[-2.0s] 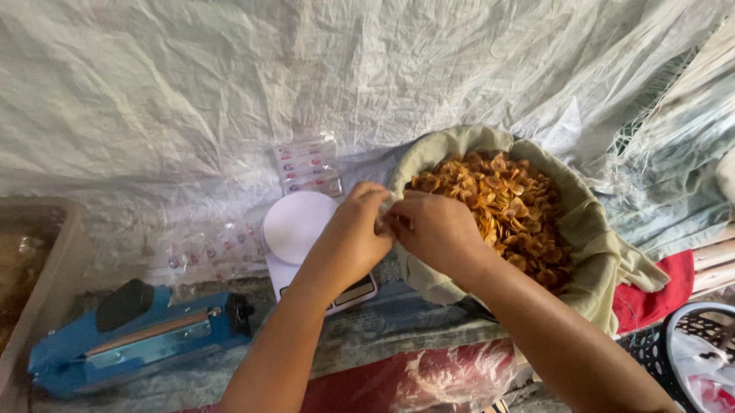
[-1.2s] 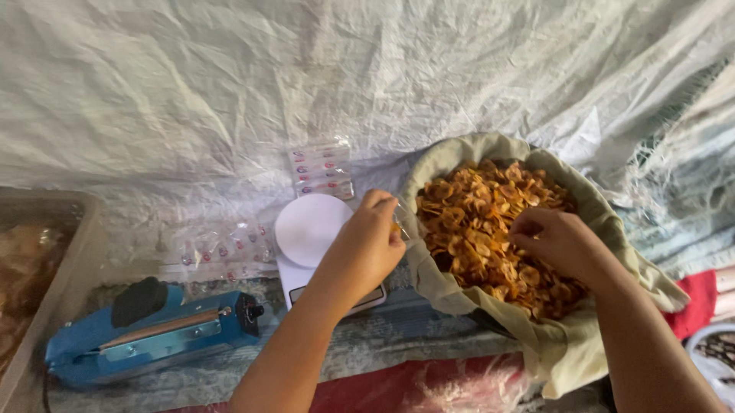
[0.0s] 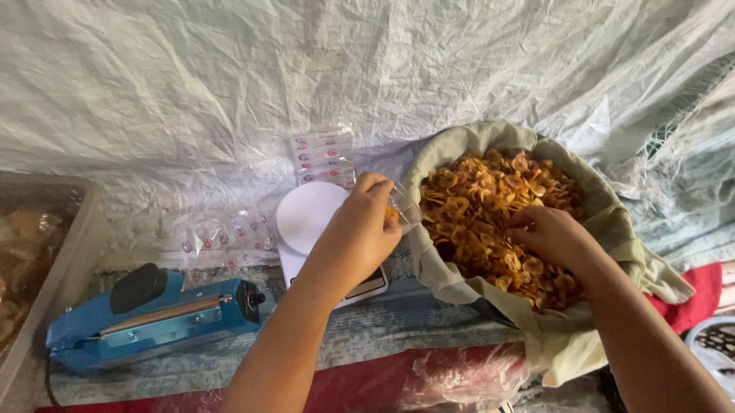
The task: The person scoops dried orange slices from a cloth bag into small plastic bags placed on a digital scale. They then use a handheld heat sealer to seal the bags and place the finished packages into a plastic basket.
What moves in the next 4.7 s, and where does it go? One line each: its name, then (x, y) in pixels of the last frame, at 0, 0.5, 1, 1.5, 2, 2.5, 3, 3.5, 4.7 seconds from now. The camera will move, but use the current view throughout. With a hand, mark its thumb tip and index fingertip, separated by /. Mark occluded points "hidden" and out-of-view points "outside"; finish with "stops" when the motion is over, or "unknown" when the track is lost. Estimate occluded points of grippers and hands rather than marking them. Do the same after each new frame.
right hand: (512, 235)/(515, 223) (518, 219)/(517, 208) (482, 190)/(476, 174) (471, 187)/(468, 171) (509, 189)/(502, 174) (517, 235)/(527, 201) (498, 264)/(496, 213) (472, 229)/(472, 217) (488, 194)/(485, 181)

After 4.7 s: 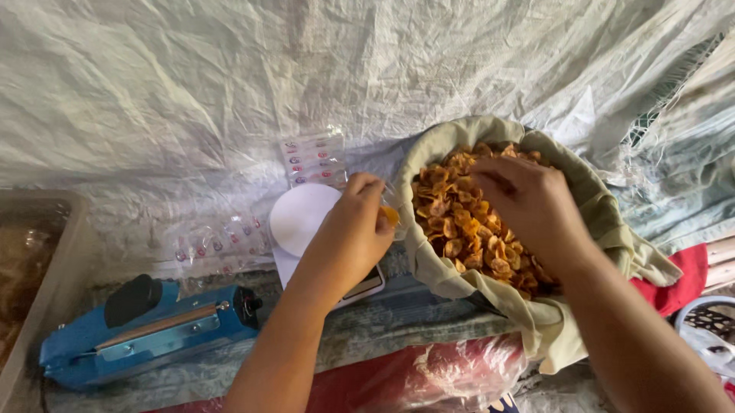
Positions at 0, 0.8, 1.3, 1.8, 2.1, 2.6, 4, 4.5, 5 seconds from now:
left hand: (384, 224)/(382, 193) (391, 237)/(385, 208) (374, 221)/(369, 184) (390, 229)/(387, 198) (400, 235)/(393, 205) (385, 225)/(386, 194) (381, 221)/(382, 185) (391, 226)/(387, 190) (388, 221)/(385, 192)
right hand: (473, 189)/(470, 177) (445, 209)/(439, 184) (495, 202)/(498, 193) (499, 214)/(495, 202) (408, 216)/(406, 194) (495, 260)/(504, 246) (481, 223)/(480, 213) (505, 238)/(505, 231) (499, 212)/(496, 206)

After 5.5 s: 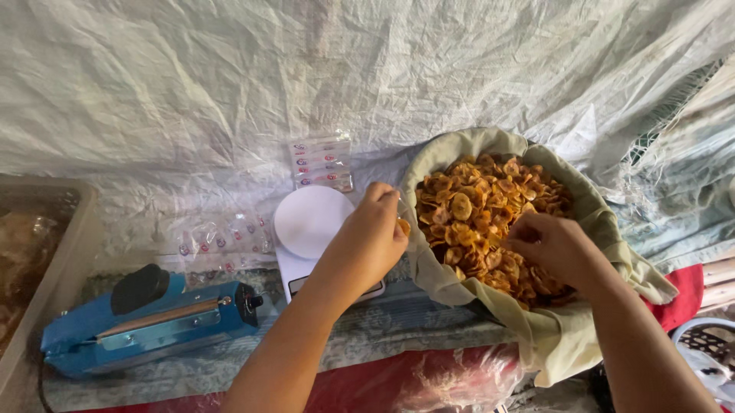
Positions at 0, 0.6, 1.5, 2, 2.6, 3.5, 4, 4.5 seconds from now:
small clear plastic bag: (404, 223) (397, 220) (378, 208) (382, 207) (382, 209) (395, 222) (381, 206) (384, 206)
left hand: (399, 230)/(393, 203) (396, 235)/(392, 207) (370, 208)/(366, 177) (374, 210)/(370, 179) (374, 213)/(371, 181) (392, 229)/(393, 197) (372, 205)/(367, 176) (375, 209)/(372, 179)
right hand: (505, 246)/(510, 238) (413, 217)/(411, 205) (475, 264)/(459, 234) (493, 206)/(484, 193) (508, 188)/(505, 175) (395, 215)/(391, 202) (471, 202)/(463, 188) (455, 232)/(447, 212)

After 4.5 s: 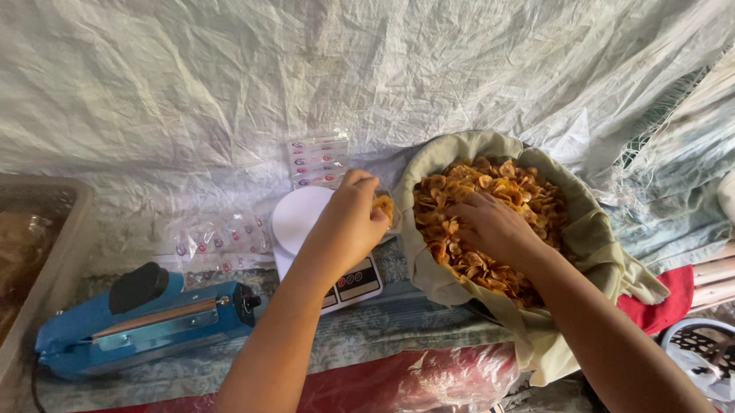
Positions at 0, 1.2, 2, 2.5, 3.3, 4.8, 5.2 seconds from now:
small clear plastic bag: (385, 208) (390, 209) (390, 210) (407, 216) (396, 217) stops
left hand: (376, 210)/(372, 181) (383, 218)/(381, 188) (377, 212)/(376, 182) (395, 225)/(393, 199) (389, 225)/(382, 196) stops
right hand: (455, 234)/(447, 214) (401, 204)/(395, 191) (503, 238)/(505, 225) (473, 245)/(474, 225) (444, 195)/(443, 185) (450, 248)/(433, 227) (451, 245)/(442, 223)

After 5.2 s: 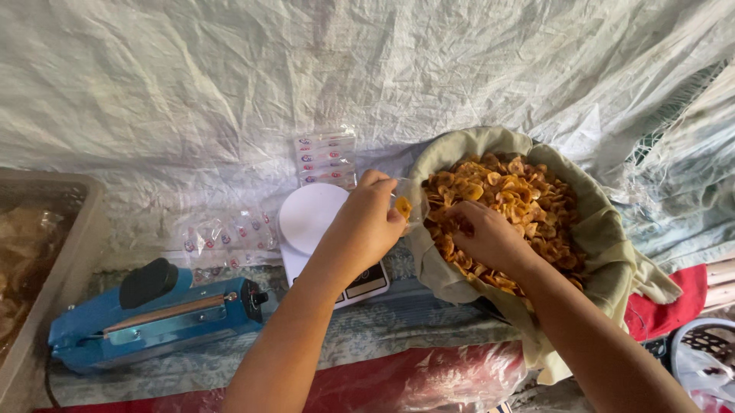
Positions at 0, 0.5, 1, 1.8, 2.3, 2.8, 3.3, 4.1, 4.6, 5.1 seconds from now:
small clear plastic bag: (405, 205) (407, 204) (406, 206) (399, 202) (399, 200) (405, 204) (385, 197) (388, 197) (394, 199) (398, 203)
left hand: (396, 214)/(393, 182) (395, 211)/(395, 184) (404, 226)/(397, 190) (389, 209)/(389, 182) (389, 203)/(387, 173) (400, 215)/(396, 186) (374, 199)/(371, 168) (376, 201)/(373, 172) (383, 203)/(380, 174) (401, 225)/(394, 192)
right hand: (458, 236)/(449, 214) (468, 212)/(460, 192) (433, 199)/(433, 183) (454, 196)/(444, 185) (442, 197)/(440, 187) (459, 196)/(455, 182) (436, 200)/(430, 182) (450, 207)/(437, 194) (447, 207)/(435, 195) (441, 195)/(428, 179)

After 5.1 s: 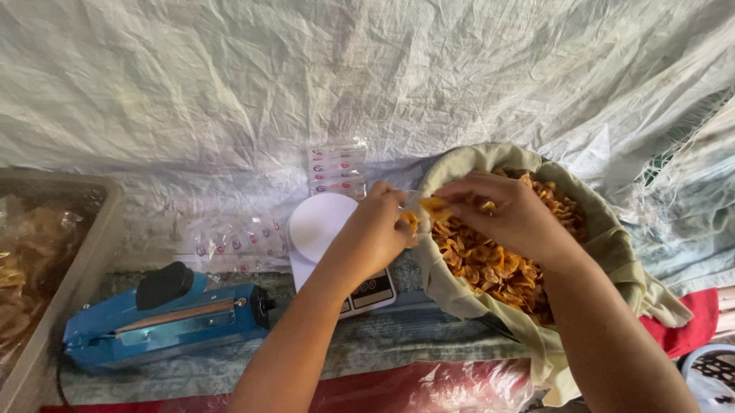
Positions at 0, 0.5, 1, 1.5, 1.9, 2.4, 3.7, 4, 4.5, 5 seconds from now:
small clear plastic bag: (410, 217) (390, 211) (385, 211) (388, 216) (392, 218) (409, 230) (394, 221) (370, 212) (338, 221) (341, 223)
pinch of dried orange slices: (434, 208) (392, 203) hidden hidden hidden hidden hidden hidden hidden hidden
left hand: (412, 238)/(405, 206) (372, 198)/(378, 178) (368, 201)/(373, 184) (370, 202)/(377, 186) (376, 207)/(381, 189) (403, 220)/(405, 203) (381, 208)/(386, 189) (347, 197)/(354, 195) (331, 207)/(332, 205) (334, 210)/(326, 207)
right hand: (452, 210)/(440, 195) (427, 210)/(420, 200) (433, 222)/(427, 212) (496, 223)/(490, 216) (470, 240)/(458, 225) (422, 224)/(406, 201) (406, 203)/(401, 191) (381, 201)/(378, 196) (357, 227)/(348, 223) (392, 226)/(400, 222)

